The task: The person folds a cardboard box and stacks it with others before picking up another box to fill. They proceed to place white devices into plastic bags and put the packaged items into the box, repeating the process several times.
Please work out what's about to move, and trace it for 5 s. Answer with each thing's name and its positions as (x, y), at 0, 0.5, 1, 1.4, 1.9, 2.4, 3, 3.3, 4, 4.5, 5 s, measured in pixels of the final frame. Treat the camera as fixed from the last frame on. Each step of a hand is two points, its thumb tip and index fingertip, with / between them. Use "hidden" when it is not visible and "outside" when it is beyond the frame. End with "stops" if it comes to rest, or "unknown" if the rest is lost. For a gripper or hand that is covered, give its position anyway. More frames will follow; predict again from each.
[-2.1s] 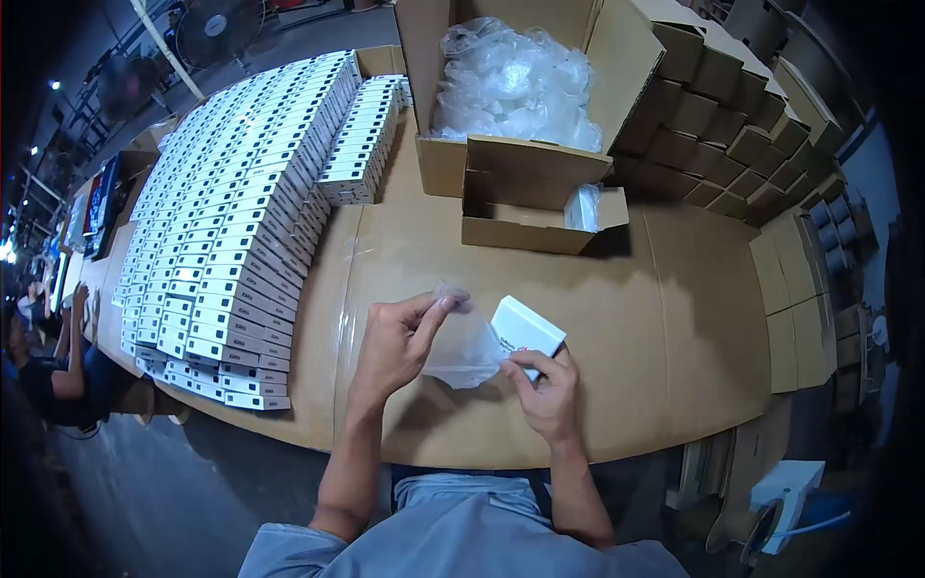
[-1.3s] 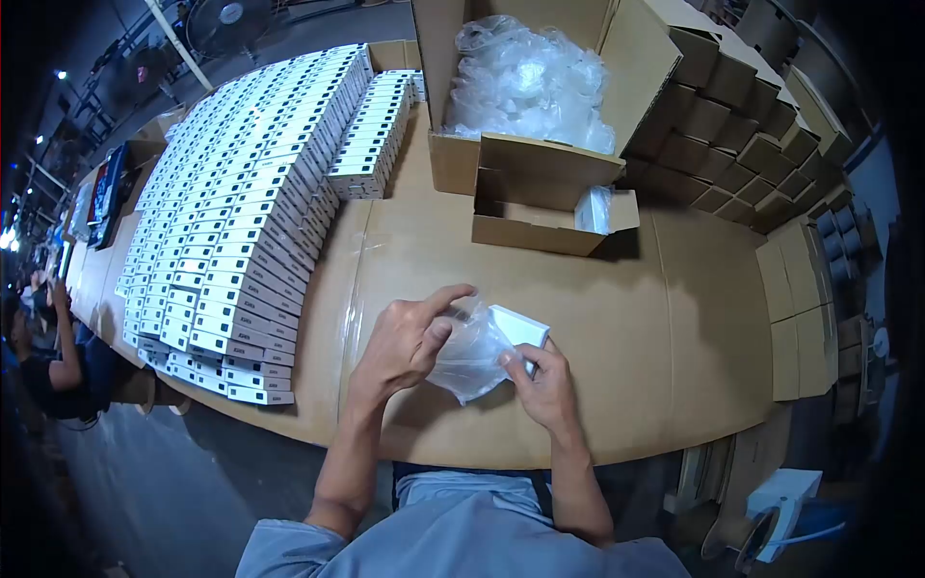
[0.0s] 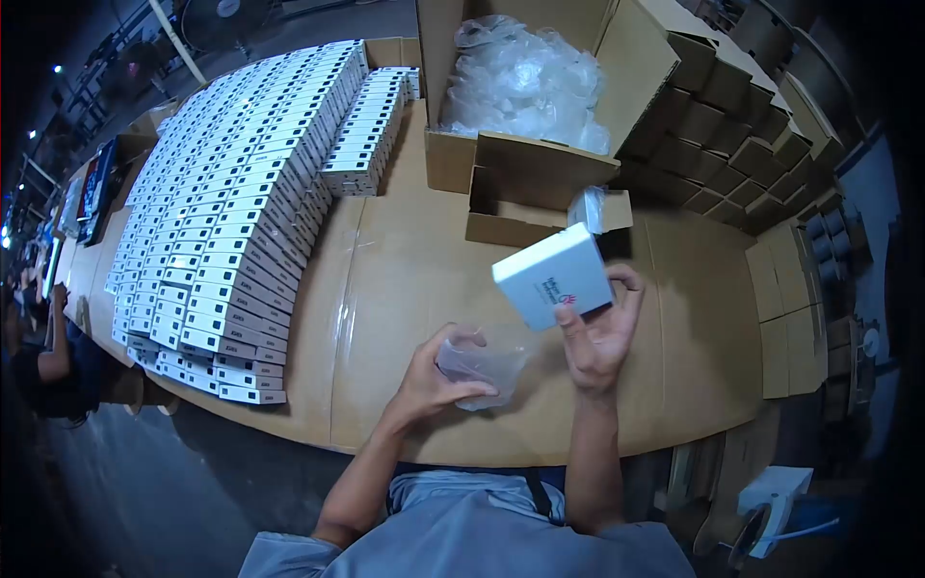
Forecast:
white square device: (554, 277) (517, 322) (475, 315) (477, 314) (480, 329) (484, 334) (480, 334) (479, 344) (481, 346) (592, 200) (583, 208)
clear plastic bag: (484, 371) (484, 369) (471, 359) (472, 355) (480, 323) (478, 329) (477, 331) (478, 344) (480, 349) (594, 196) (586, 205)
left hand: (494, 391)/(478, 339) (497, 386)/(482, 331) (451, 319)/(465, 315) (440, 311)/(465, 311) (435, 311)/(449, 276) (467, 336)/(461, 284) (443, 314)/(463, 321) (432, 319)/(462, 327) (467, 347)/(475, 319) (380, 226)/(365, 200) (363, 195)/(341, 165)
right hand: (558, 310)/(604, 269) (536, 320)/(553, 292) (524, 331)/(533, 300) (510, 337)/(515, 318) (521, 337)/(527, 329) (498, 354)/(506, 323) (502, 360)/(496, 343) (498, 363)/(494, 336) (517, 357)/(518, 337) (592, 223)/(605, 212) (586, 222)/(593, 215)

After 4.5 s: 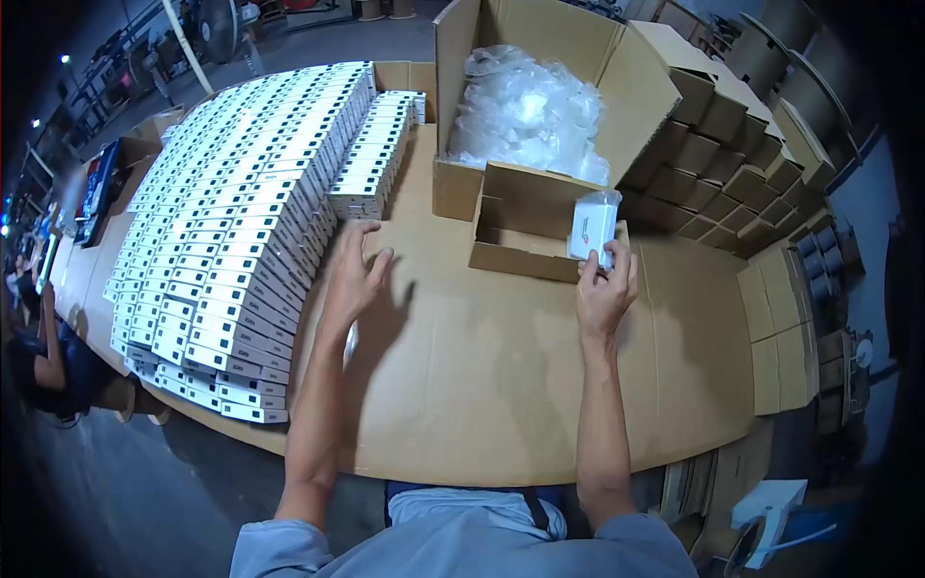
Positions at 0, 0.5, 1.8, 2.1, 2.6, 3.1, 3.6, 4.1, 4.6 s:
white square device: (593, 231) (583, 238) stops
clear plastic bag: (594, 227) (586, 235) (577, 236) stops
white square device: hidden hidden (391, 264) (523, 304) (589, 315) (609, 210) (541, 271) (530, 351) (546, 333)
clear plastic bag: hidden hidden hidden hidden hidden (508, 89) (498, 301) (486, 366) (498, 377)
left hand: (388, 252)/(374, 225) (371, 219)/(351, 189) (389, 303)/(390, 290) (496, 333)/(491, 306) (479, 135)/(479, 133) (510, 72)/(504, 73) (475, 255)/(482, 259) (485, 355)/(476, 336) (461, 381)/(467, 353)
right hand: (592, 253)/(605, 243) (586, 252)/(593, 245) (462, 353)/(454, 303) (518, 321)/(505, 312) (586, 337)/(581, 333) (598, 242)/(593, 230) (520, 297)/(526, 290) (509, 373)/(513, 368) (538, 346)/(531, 354)

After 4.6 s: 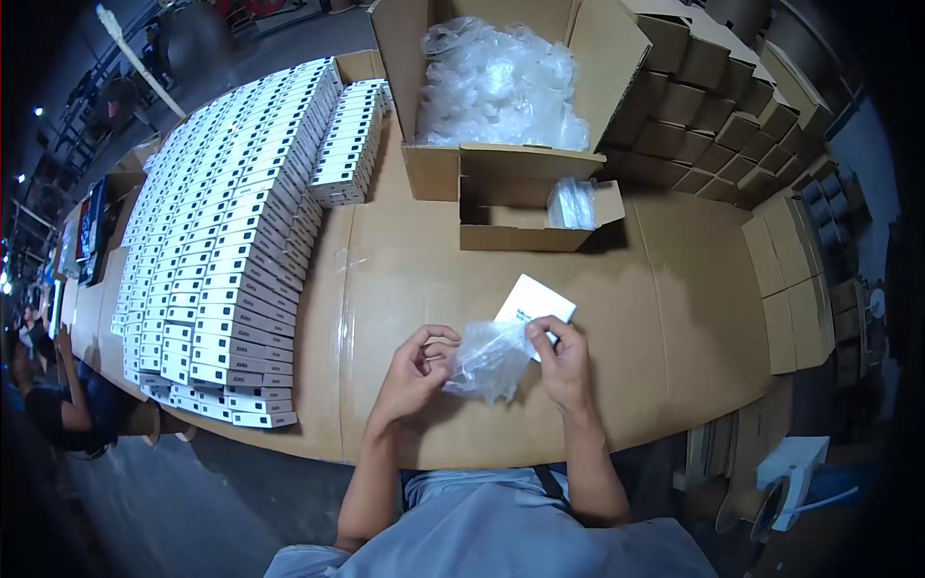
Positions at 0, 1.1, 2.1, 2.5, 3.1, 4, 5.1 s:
white square device: (535, 311) (527, 321) (523, 343) (522, 336) (527, 321) (480, 331) (485, 351)
clear plastic bag: (488, 360) (474, 334) (491, 349) (491, 341) (505, 367) (484, 366) (483, 363)
left hand: (452, 367)/(455, 338) (408, 316)/(396, 315) (490, 342)/(481, 310) (499, 368)/(472, 315) (504, 379)/(487, 333) (469, 342)/(469, 328) (432, 346)/(444, 308)
right hand: (526, 324)/(521, 333) (500, 351)/(514, 346) (496, 370)/(500, 360) (498, 377)/(506, 351) (541, 338)/(560, 291) (515, 347)/(525, 322) (530, 350)/(538, 334)

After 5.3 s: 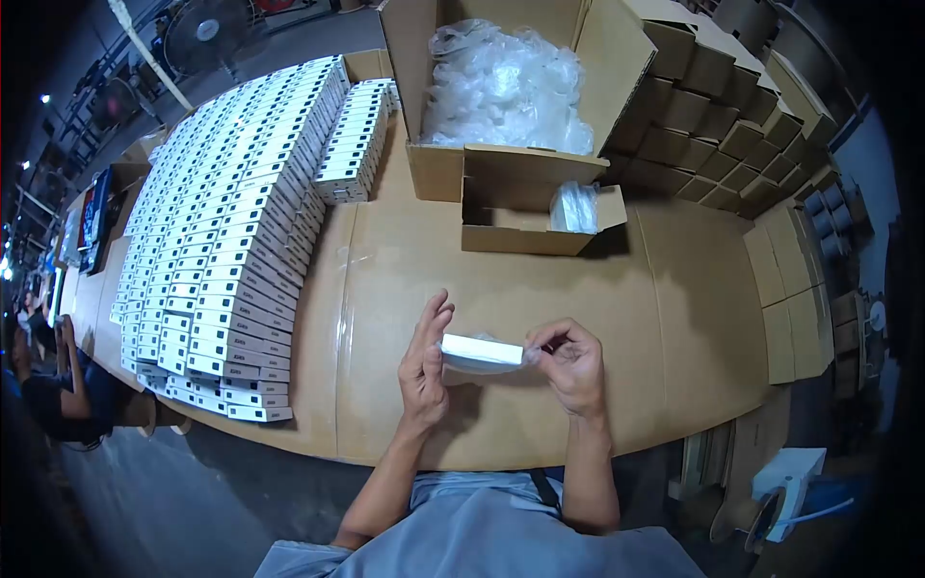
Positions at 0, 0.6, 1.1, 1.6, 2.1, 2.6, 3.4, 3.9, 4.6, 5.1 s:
white square device: (483, 353) (484, 356) (479, 346) (480, 356) (479, 346) (480, 357) (482, 361) (487, 354) (574, 200) (562, 207)
clear plastic bag: (481, 360) (479, 355) (471, 346) (470, 354) (475, 343) (482, 349) (478, 364) (473, 356) (575, 194) (564, 202)
left hand: (431, 345)/(447, 307) (425, 345)/(447, 317) (401, 329)/(430, 302) (464, 351)/(473, 340) (442, 331)/(463, 340) (440, 332)/(465, 340) (470, 371)/(465, 352) (473, 362)/(463, 329) (370, 235)/(359, 216) (352, 211)/(327, 172)
right hand: (527, 356)/(535, 342) (524, 361)/(537, 352) (493, 367)/(504, 322) (495, 365)/(491, 348) (498, 373)/(492, 352) (493, 379)/(490, 352) (499, 372)/(502, 349) (504, 363)/(501, 345) (569, 222)/(587, 225) (561, 215)/(570, 212)

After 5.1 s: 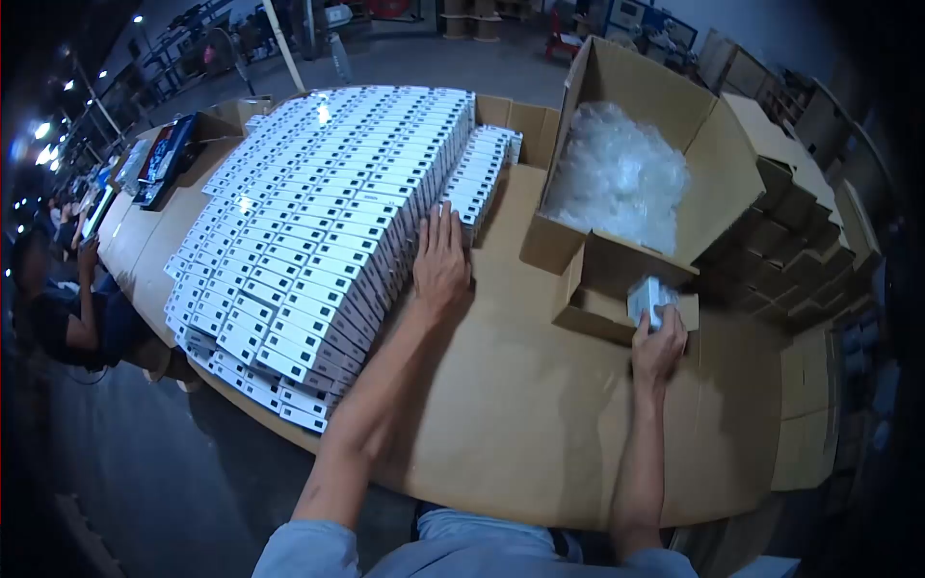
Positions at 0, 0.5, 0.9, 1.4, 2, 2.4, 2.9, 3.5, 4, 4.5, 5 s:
white square device: hidden (452, 237) (480, 290) (594, 397) (648, 389) (646, 392) (600, 403) (610, 401) (611, 412) (595, 421) (604, 419)
clear plastic bag: hidden hidden hidden hidden (669, 219) (627, 318) (556, 428) (561, 420) (562, 417) (554, 419) (550, 431)
left hand: (462, 256)/(451, 212) (456, 252)/(457, 228) (468, 313)/(483, 294) (568, 420)/(585, 389) (673, 226)/(677, 216) (626, 312)/(616, 274) (531, 404)/(526, 406) (541, 417)/(536, 414) (542, 416)/(537, 396) (538, 396)/(534, 393) (549, 404)/(549, 396)
right hand: (649, 312)/(658, 312) (639, 349)/(660, 321) (589, 409)/(594, 379) (585, 411)/(576, 403) (636, 411)/(635, 398) (624, 420)/(633, 398) (592, 419)/(582, 423) (598, 419)/(591, 426) (597, 429)/(591, 432) (572, 438)/(577, 444) (565, 448)/(586, 422)

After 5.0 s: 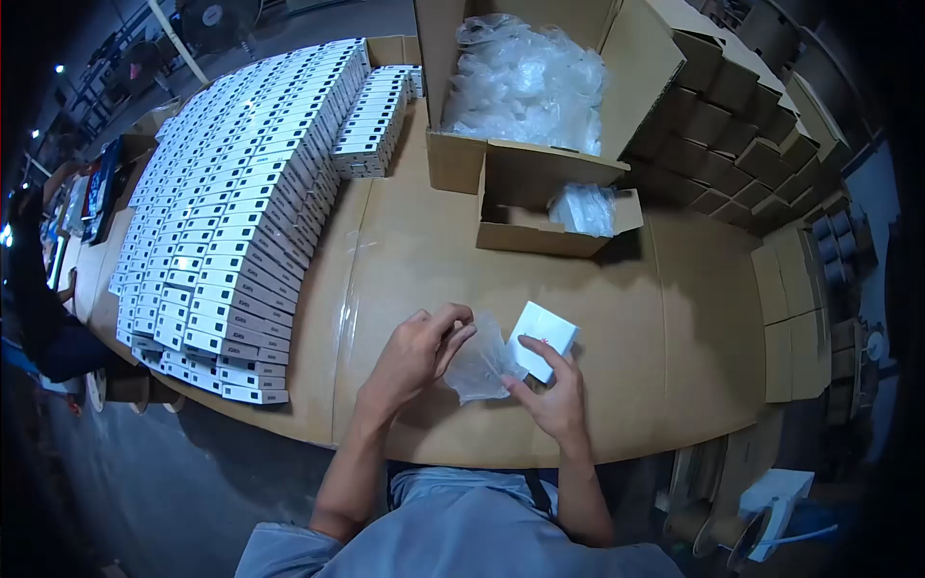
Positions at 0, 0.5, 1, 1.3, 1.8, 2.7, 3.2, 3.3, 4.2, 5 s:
white square device: (542, 340) (519, 351) (537, 338) (539, 337) (579, 322) (533, 325) (516, 319) (507, 325) (481, 326) (489, 332)
clear plastic bag: (478, 361) (480, 371) (481, 327) (483, 354) (496, 364) (505, 376) (495, 377) (493, 383) (481, 382) (478, 367)
left hand: (467, 330)/(464, 321) (480, 352)/(477, 316) (471, 357)/(470, 344) (441, 356)/(443, 337) (496, 372)/(482, 334) (502, 383)/(493, 348) (488, 362)/(489, 339) (480, 349)/(490, 338) (452, 341)/(473, 336) (449, 326)/(452, 325)
right hand: (504, 379)/(522, 346) (511, 373)/(510, 373) (511, 356)/(516, 351) (516, 360)/(524, 355) (577, 348)/(587, 317) (548, 339)/(565, 285) (543, 310)/(555, 295) (537, 315)/(546, 298) (522, 369)/(529, 358) (523, 349)/(529, 343)

